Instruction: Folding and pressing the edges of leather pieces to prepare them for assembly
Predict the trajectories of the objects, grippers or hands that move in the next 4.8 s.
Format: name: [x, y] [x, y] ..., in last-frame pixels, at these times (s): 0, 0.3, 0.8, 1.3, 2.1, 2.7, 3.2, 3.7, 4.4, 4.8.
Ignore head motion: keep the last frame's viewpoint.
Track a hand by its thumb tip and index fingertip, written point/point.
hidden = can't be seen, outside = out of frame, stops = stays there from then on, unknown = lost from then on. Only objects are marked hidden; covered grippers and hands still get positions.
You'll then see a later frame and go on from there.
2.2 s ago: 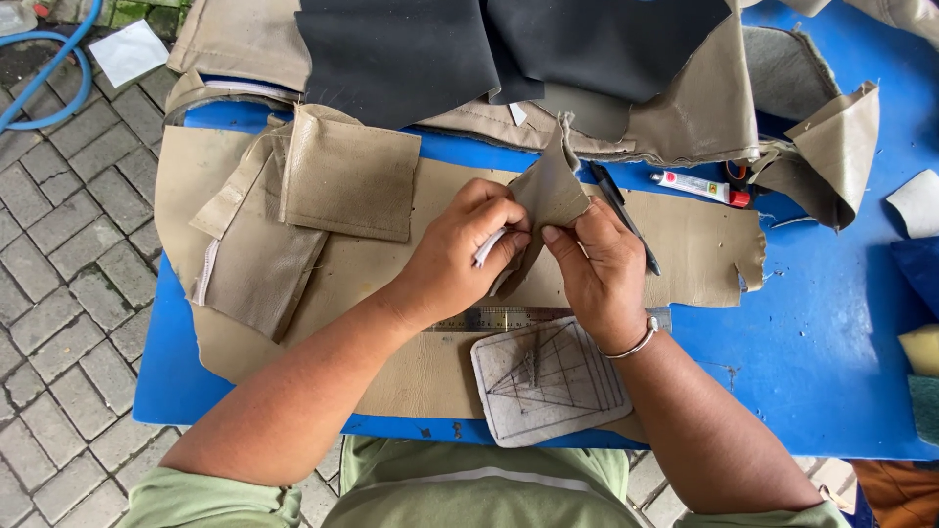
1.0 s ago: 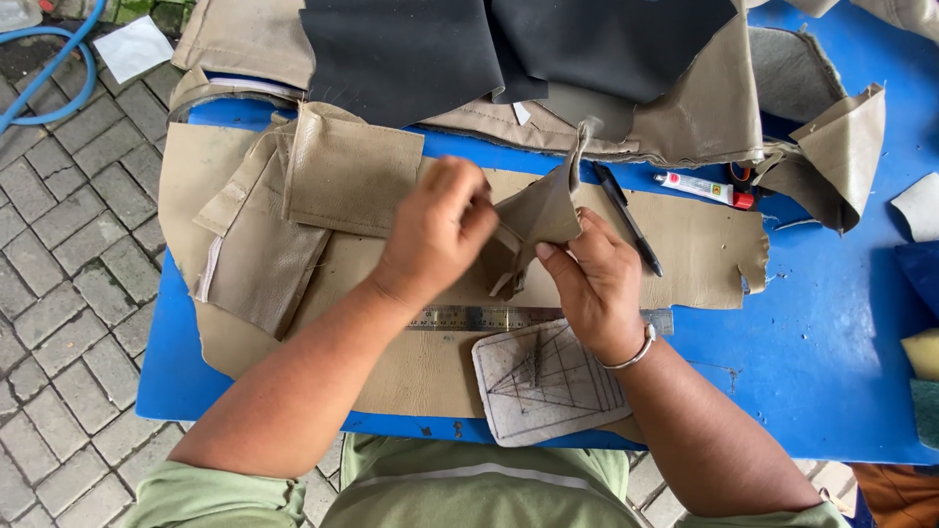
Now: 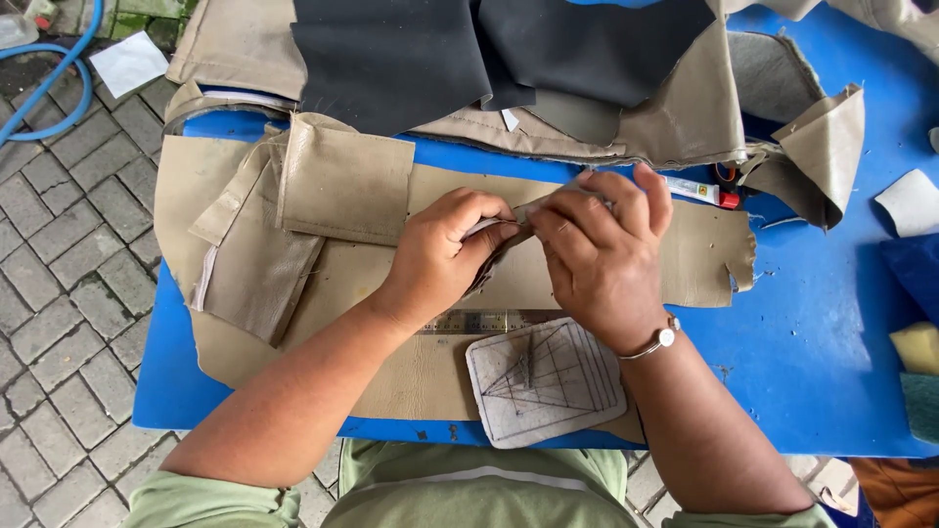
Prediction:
beige stitched leather piece with white edge strip: [521, 224] [521, 236] [504, 197] [534, 203] [521, 211] [501, 201] [517, 210] [532, 234] [539, 244] [524, 237]
left hand: [511, 225]/[508, 217] [515, 228]/[519, 227] [543, 244]/[514, 215] [523, 240]/[516, 224] [517, 230]/[519, 239] [513, 211]/[513, 215] [529, 246]/[528, 245] [544, 256]/[531, 212] [517, 233]/[513, 235] [525, 233]/[520, 232]
right hand: [540, 221]/[529, 214] [517, 238]/[525, 229] [534, 235]/[537, 229] [511, 262]/[544, 212] [545, 241]/[534, 239] [598, 217]/[621, 191] [557, 227]/[577, 188] [561, 231]/[552, 226] [572, 231]/[582, 228] [535, 232]/[559, 191]

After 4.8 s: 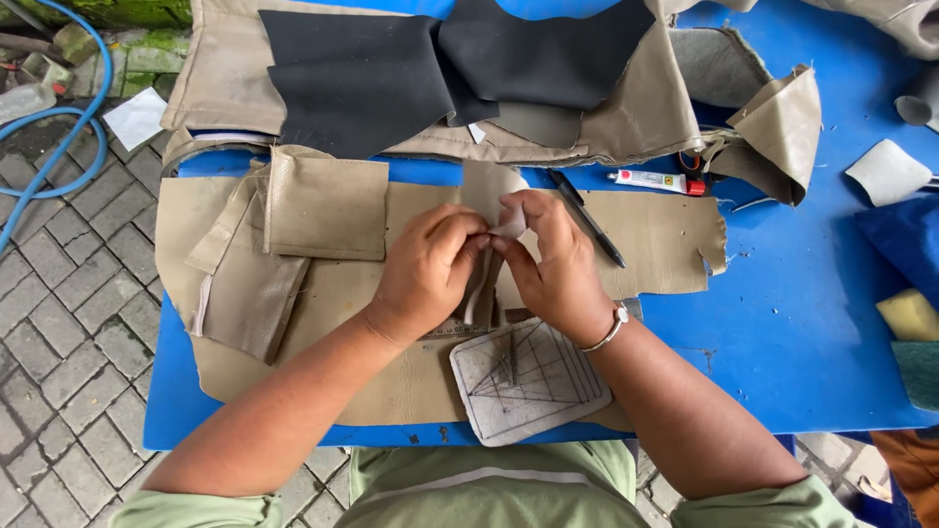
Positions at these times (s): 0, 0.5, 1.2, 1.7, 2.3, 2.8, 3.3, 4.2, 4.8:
beige stitched leather piece with white edge strip: [487, 239] [493, 235] [482, 262] [471, 252] [477, 259] [481, 253] [485, 250] [479, 267] [480, 270]
left hand: [490, 236]/[483, 235] [485, 237]/[479, 235] [480, 240]/[478, 240] [468, 242]/[467, 240] [476, 244]/[473, 242] [479, 246]/[474, 242] [476, 242]/[469, 240] [476, 245]/[473, 243] [486, 252]/[479, 249]
right hand: [497, 234]/[512, 193] [543, 213]/[575, 182] [504, 242]/[507, 200] [482, 249]/[484, 225] [496, 238]/[493, 243] [489, 244]/[498, 206] [506, 251]/[517, 190] [505, 246]/[501, 193] [502, 256]/[512, 188]

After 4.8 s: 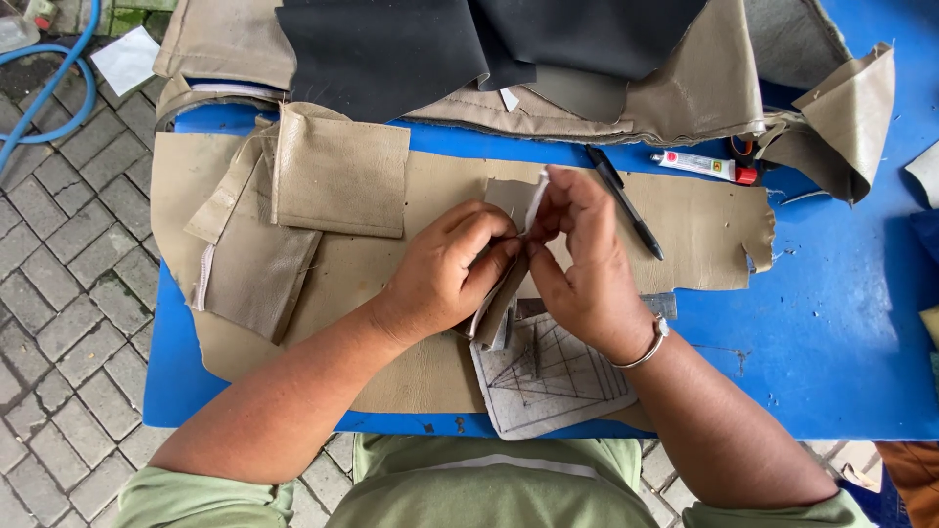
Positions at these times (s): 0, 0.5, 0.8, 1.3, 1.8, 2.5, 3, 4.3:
beige stitched leather piece with white edge strip: [511, 260] [517, 253] [513, 256] [502, 237] [510, 207] [516, 237] [511, 233] [510, 215]
left hand: [520, 240]/[513, 237] [508, 235]/[504, 232] [512, 239]/[508, 234] [487, 215]/[487, 216] [500, 218]/[495, 210] [509, 230]/[503, 227] [506, 227]/[500, 218] [520, 236]/[504, 226]
right hand: [534, 244]/[555, 170] [591, 220]/[620, 151] [532, 248]/[546, 171] [545, 264]/[562, 176] [575, 222]/[585, 159] [541, 243]/[557, 158] [552, 226]/[576, 148] [517, 236]/[522, 231]

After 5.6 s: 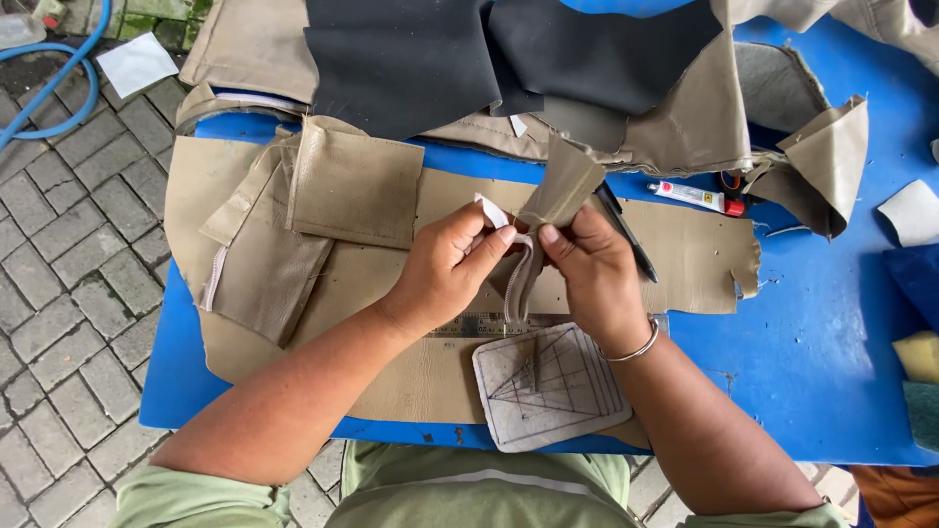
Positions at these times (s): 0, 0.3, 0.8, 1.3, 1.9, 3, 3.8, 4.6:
beige stitched leather piece with white edge strip: [537, 227] [521, 206] [520, 229] [528, 208] [533, 221] [512, 226] [518, 299] [533, 231]
left hand: [510, 228]/[511, 240] [508, 231]/[497, 229] [518, 236]/[511, 247] [533, 267]/[517, 242] [521, 253]/[522, 239] [532, 268]/[543, 234] [529, 263]/[524, 227] [494, 214]/[504, 233]
right hand: [546, 230]/[537, 217] [514, 250]/[522, 223] [532, 242]/[539, 241] [534, 243]/[534, 208] [554, 236]/[552, 205] [548, 242]/[540, 225] [544, 246]/[540, 223] [510, 264]/[503, 260]

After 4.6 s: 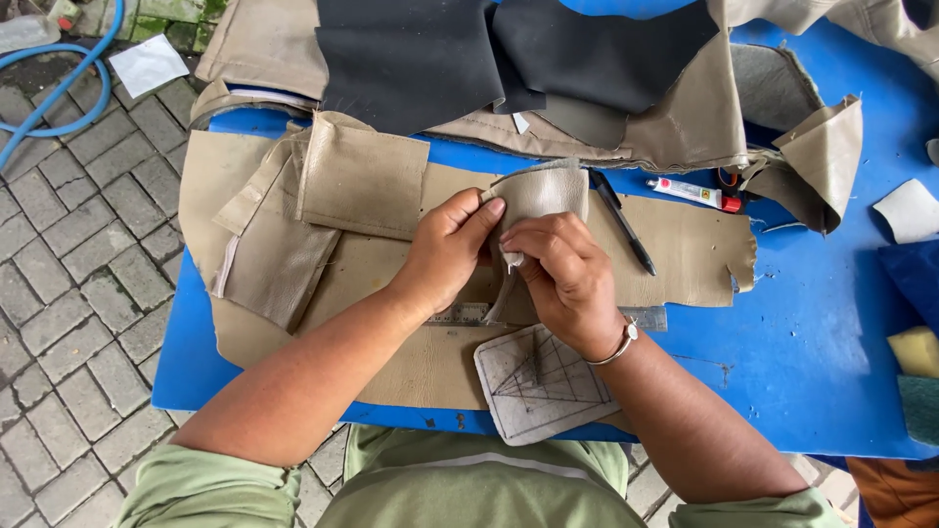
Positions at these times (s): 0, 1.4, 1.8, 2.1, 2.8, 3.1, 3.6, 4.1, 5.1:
beige stitched leather piece with white edge strip: [534, 220] [524, 234] [533, 239] [526, 227] [532, 230] [539, 251] [532, 232] stops
left hand: [497, 205]/[506, 223] [519, 225]/[502, 216] [520, 227]/[505, 218] [522, 238]/[506, 224] [527, 236]/[510, 245] [525, 237]/[514, 249] [517, 222]/[503, 188] [530, 237]/[520, 232] [530, 239]/[526, 234]
right hand: [511, 250]/[504, 246] [520, 242]/[546, 196] [547, 231]/[569, 194] [507, 263]/[532, 212] [539, 235]/[550, 231] [552, 225]/[557, 223] [545, 231]/[558, 232] [539, 230]/[553, 232] [540, 236]/[555, 239]

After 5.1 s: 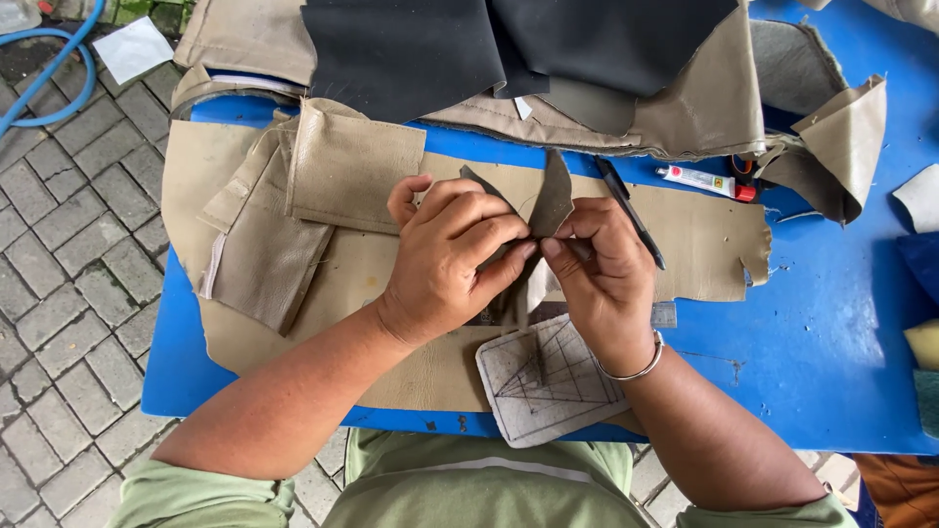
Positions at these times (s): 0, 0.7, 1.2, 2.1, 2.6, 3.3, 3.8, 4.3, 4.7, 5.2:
beige stitched leather piece with white edge strip: [533, 235] [533, 235] [540, 239] [535, 231] [543, 235] [524, 186] [533, 187] [552, 185] [543, 194] [535, 210]
left hand: [533, 240]/[528, 234] [536, 253]/[531, 225] [523, 252]/[515, 252] [525, 243]/[523, 237] [531, 257]/[519, 253] [507, 241]/[514, 224] [510, 241]/[502, 221] [513, 246]/[518, 247] [540, 258]/[532, 216] [514, 234]/[510, 233]
right hand: [543, 235]/[559, 239] [552, 233]/[566, 239] [562, 228]/[573, 234] [550, 229]/[567, 234] [564, 226]/[572, 233] [550, 209]/[580, 236] [554, 223]/[581, 248] [584, 213]/[598, 230] [562, 231]/[581, 245] [557, 226]/[558, 225]

